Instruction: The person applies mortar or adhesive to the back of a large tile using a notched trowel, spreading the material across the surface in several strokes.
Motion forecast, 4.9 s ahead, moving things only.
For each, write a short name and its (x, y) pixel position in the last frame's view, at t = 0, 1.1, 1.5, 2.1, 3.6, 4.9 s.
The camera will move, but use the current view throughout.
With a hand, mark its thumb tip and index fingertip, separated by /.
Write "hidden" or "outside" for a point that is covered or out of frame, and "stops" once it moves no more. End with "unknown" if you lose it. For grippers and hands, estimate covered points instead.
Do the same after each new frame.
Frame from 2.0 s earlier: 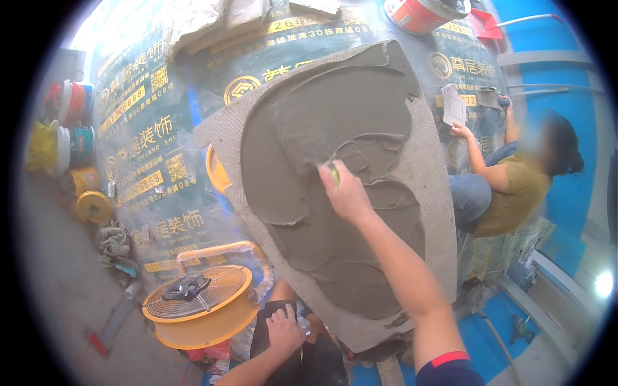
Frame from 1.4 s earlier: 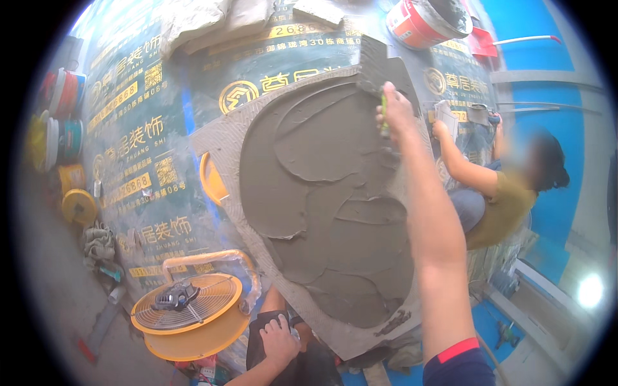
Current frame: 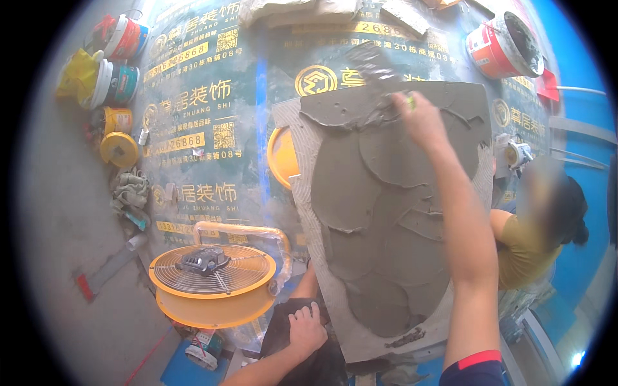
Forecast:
metal trowel with green handle: (384, 81) (355, 142) (354, 81) (322, 96) (336, 166) (354, 198)
right hand: (399, 97)/(411, 101) (381, 171)/(391, 150) (375, 99)/(389, 86) (349, 97)/(370, 96) (350, 197)/(365, 187) (398, 210)/(395, 203)

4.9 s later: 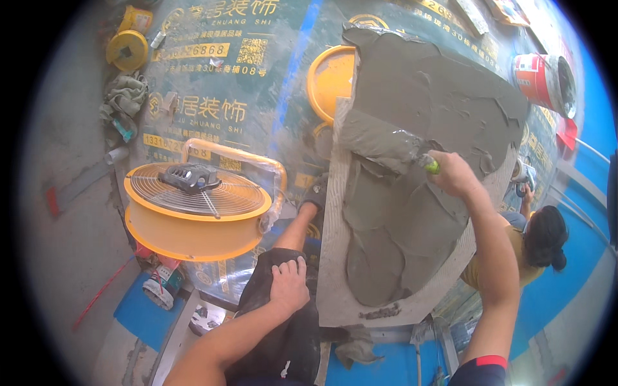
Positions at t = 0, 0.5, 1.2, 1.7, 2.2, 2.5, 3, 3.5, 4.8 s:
metal trowel with green handle: (391, 148) (343, 153) (348, 189) (359, 164) (337, 171) (346, 152) (364, 157) (468, 196) (372, 199)
left hand: (302, 285)/(298, 259) (301, 285)/(298, 259) (301, 286)/(298, 259) (300, 285)/(298, 259) (299, 284)/(296, 259) (300, 283)/(297, 258) (291, 282)/(288, 256) (279, 274)/(279, 248) (285, 270)/(285, 245)
right hand: (432, 173)/(430, 165) (361, 201)/(367, 192) (355, 233)/(362, 224) (344, 203)/(358, 197) (330, 211)/(339, 208) (332, 185)/(343, 187) (350, 192)/(361, 192) (451, 204)/(444, 208) (360, 225)/(370, 223)

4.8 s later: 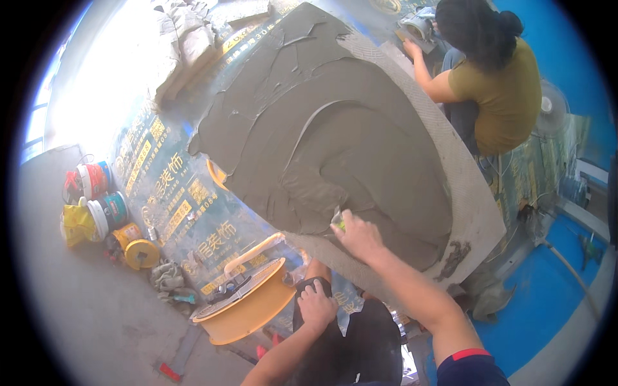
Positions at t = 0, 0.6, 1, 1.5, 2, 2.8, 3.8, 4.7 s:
metal trowel with green handle: (321, 200) (419, 163) (393, 143) (305, 108) (419, 76) (369, 64) (332, 186) (409, 262)
left hand: (329, 298)/(314, 282) (324, 298)/(311, 280) (325, 297)/(312, 279) (324, 294)/(311, 276) (323, 294)/(311, 276) (323, 297)/(311, 277) (311, 297)/(299, 277) (304, 295)/(295, 275)
right hand: (330, 224)/(343, 214) (412, 185)/(416, 190) (394, 149)/(383, 161) (322, 122)/(340, 125) (413, 97)/(429, 106) (359, 87)/(373, 96) (334, 212)/(341, 216) (407, 284)/(407, 287)

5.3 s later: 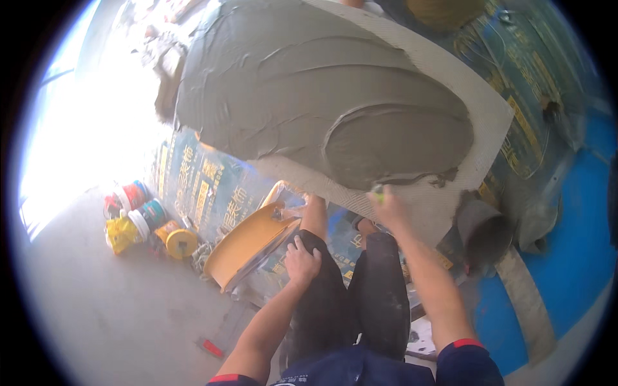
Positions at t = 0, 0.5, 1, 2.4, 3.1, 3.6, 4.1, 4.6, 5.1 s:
metal trowel with green handle: (371, 170) (383, 190) (327, 200) (285, 174) (371, 160) (386, 152) (481, 136) (473, 165) (510, 151)
left hand: (316, 251)/(296, 237) (355, 272)/(336, 259) (357, 270)/(338, 259) (359, 269)/(342, 258) (342, 271)/(326, 258) (333, 269)/(319, 252) (326, 267)/(311, 249) stops
right hand: (374, 192)/(386, 191) (386, 212)/(397, 206) (340, 224)/(353, 212) (294, 202)/(311, 194) (350, 192)/(363, 193) (379, 170)/(373, 178) (465, 154)/(460, 162) (467, 189)/(472, 192) (498, 167)/(500, 174)

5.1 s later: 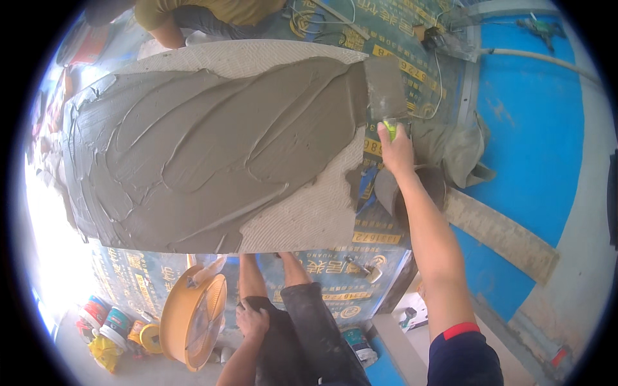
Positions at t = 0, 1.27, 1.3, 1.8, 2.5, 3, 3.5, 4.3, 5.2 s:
metal trowel with green handle: (385, 98) (315, 216) (314, 218) (291, 143) (276, 246) (257, 256) (333, 211) (218, 226) (364, 199)
left hand: (261, 310)/(239, 299) (272, 312)/(249, 301) (273, 312)/(250, 301) (283, 318)/(261, 306) (278, 327)/(260, 314) (283, 327)/(268, 316) (278, 325)/(263, 312) (277, 328)/(259, 316) (275, 325)/(258, 311)
right hand: (377, 123)/(388, 128) (342, 222)/(355, 213) (341, 225)/(355, 215) (313, 152)/(329, 145) (297, 262)/(313, 246) (275, 269)/(291, 250) (330, 241)/(339, 237) (224, 262)/(236, 256) (363, 236)/(367, 230)

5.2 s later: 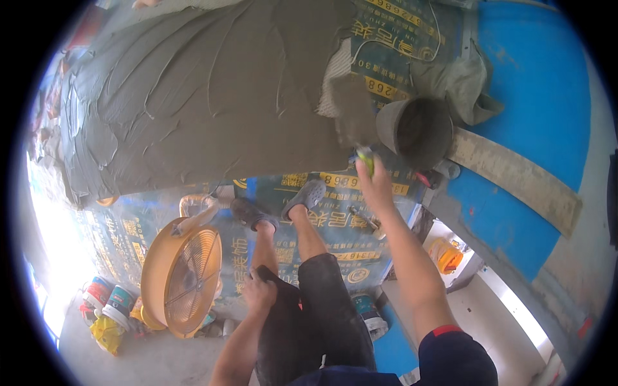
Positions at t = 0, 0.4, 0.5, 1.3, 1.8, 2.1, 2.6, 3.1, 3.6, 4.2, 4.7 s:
metal trowel with green handle: (355, 120) (371, 126) (371, 137) (357, 56) (434, 146) (415, 140) (414, 127) (430, 139) (384, 62) (267, 18) (125, 72)
left hand: (266, 282)/(248, 267) (270, 280)/(251, 266) (271, 281)/(251, 267) (278, 280)/(256, 269) (274, 280)/(252, 269) (264, 280)/(240, 266) (264, 279)/(243, 261) (260, 272)/(238, 251) (249, 243)/(231, 224) (226, 214)/(219, 199) (231, 215)/(223, 201)
right hand: (357, 161)/(363, 159) (377, 155)/(380, 154) (374, 171)/(380, 165) (374, 75)/(371, 86) (426, 170)/(430, 173) (412, 158)/(415, 163) (419, 146)/(421, 148) (426, 165)/(428, 167) (389, 106)/(391, 98) (279, 35)/(282, 52) (120, 92)/(135, 97)

